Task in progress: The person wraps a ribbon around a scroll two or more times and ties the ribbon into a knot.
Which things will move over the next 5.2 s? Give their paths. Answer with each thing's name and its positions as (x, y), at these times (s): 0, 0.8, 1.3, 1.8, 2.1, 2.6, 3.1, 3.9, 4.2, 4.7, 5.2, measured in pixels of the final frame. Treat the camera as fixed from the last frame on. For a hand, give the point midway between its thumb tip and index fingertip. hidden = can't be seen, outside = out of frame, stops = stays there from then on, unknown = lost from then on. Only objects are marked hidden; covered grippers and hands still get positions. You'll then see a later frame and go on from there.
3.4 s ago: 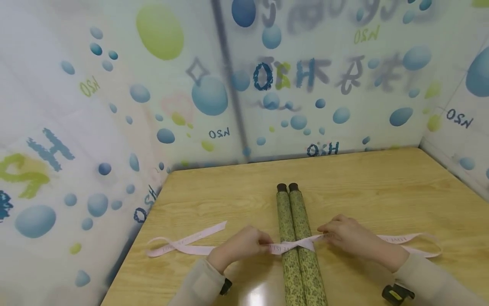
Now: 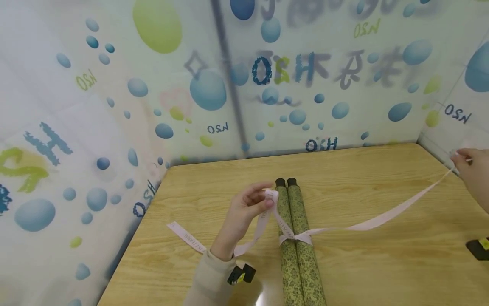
left hand: (269, 194) (267, 204) (264, 204) (258, 186) (257, 185) (271, 185) (275, 187) (265, 191) (252, 188) (222, 199) (213, 211)
right hand: (446, 149) (276, 161) (247, 177) (272, 178) (261, 193) (256, 195) (254, 195) stops

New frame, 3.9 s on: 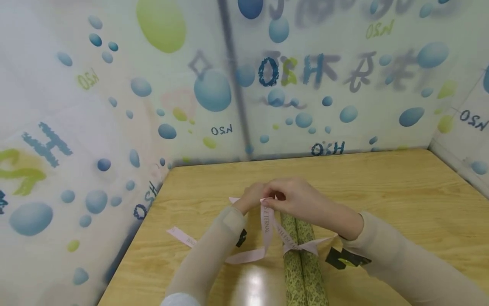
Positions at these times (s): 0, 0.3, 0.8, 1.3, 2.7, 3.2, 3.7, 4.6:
pink printed ribbon: (296, 247) (295, 247) (295, 247) (295, 247) (295, 238) (297, 247) (292, 248) (279, 236)
left hand: (270, 195) (256, 192) (225, 204) (216, 216) (324, 265) (307, 283) unknown
right hand: (259, 204) (258, 204) (257, 206) (258, 206) (262, 211) (264, 212) (265, 214) (266, 262)

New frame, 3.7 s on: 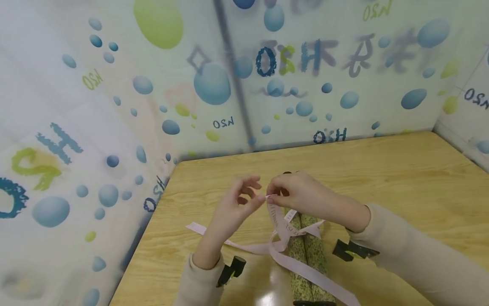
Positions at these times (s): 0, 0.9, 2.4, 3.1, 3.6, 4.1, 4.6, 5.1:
pink printed ribbon: (290, 232) (279, 222) (278, 223) (286, 229) (286, 230) stops
right hand: (263, 201) (268, 247) (276, 251) (325, 241) (354, 239) (373, 264) (376, 274) (370, 266)

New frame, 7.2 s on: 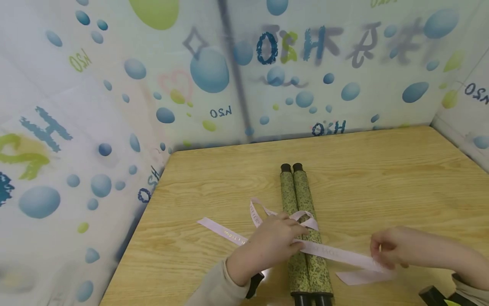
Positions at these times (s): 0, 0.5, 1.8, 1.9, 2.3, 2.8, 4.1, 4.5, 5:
left hand: (303, 241) (305, 249) (306, 221) (304, 221) (306, 217) (303, 217) (295, 220) (289, 221) (284, 218)
right hand: (372, 256) (317, 217) (303, 216) (303, 215) (304, 216) (303, 218) (305, 211) (308, 207) (317, 199)

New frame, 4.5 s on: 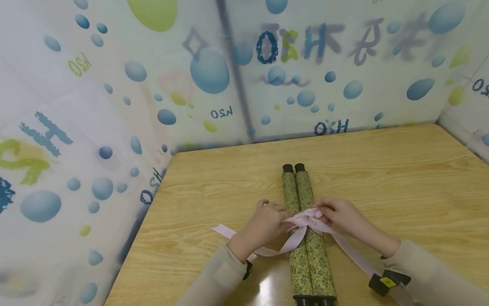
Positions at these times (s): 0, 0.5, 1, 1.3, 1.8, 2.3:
left hand: (290, 223) (285, 220) (282, 220) (265, 217) (251, 228) (237, 227)
right hand: (310, 208) (319, 200) (324, 201) (334, 200) (344, 203) (353, 208)

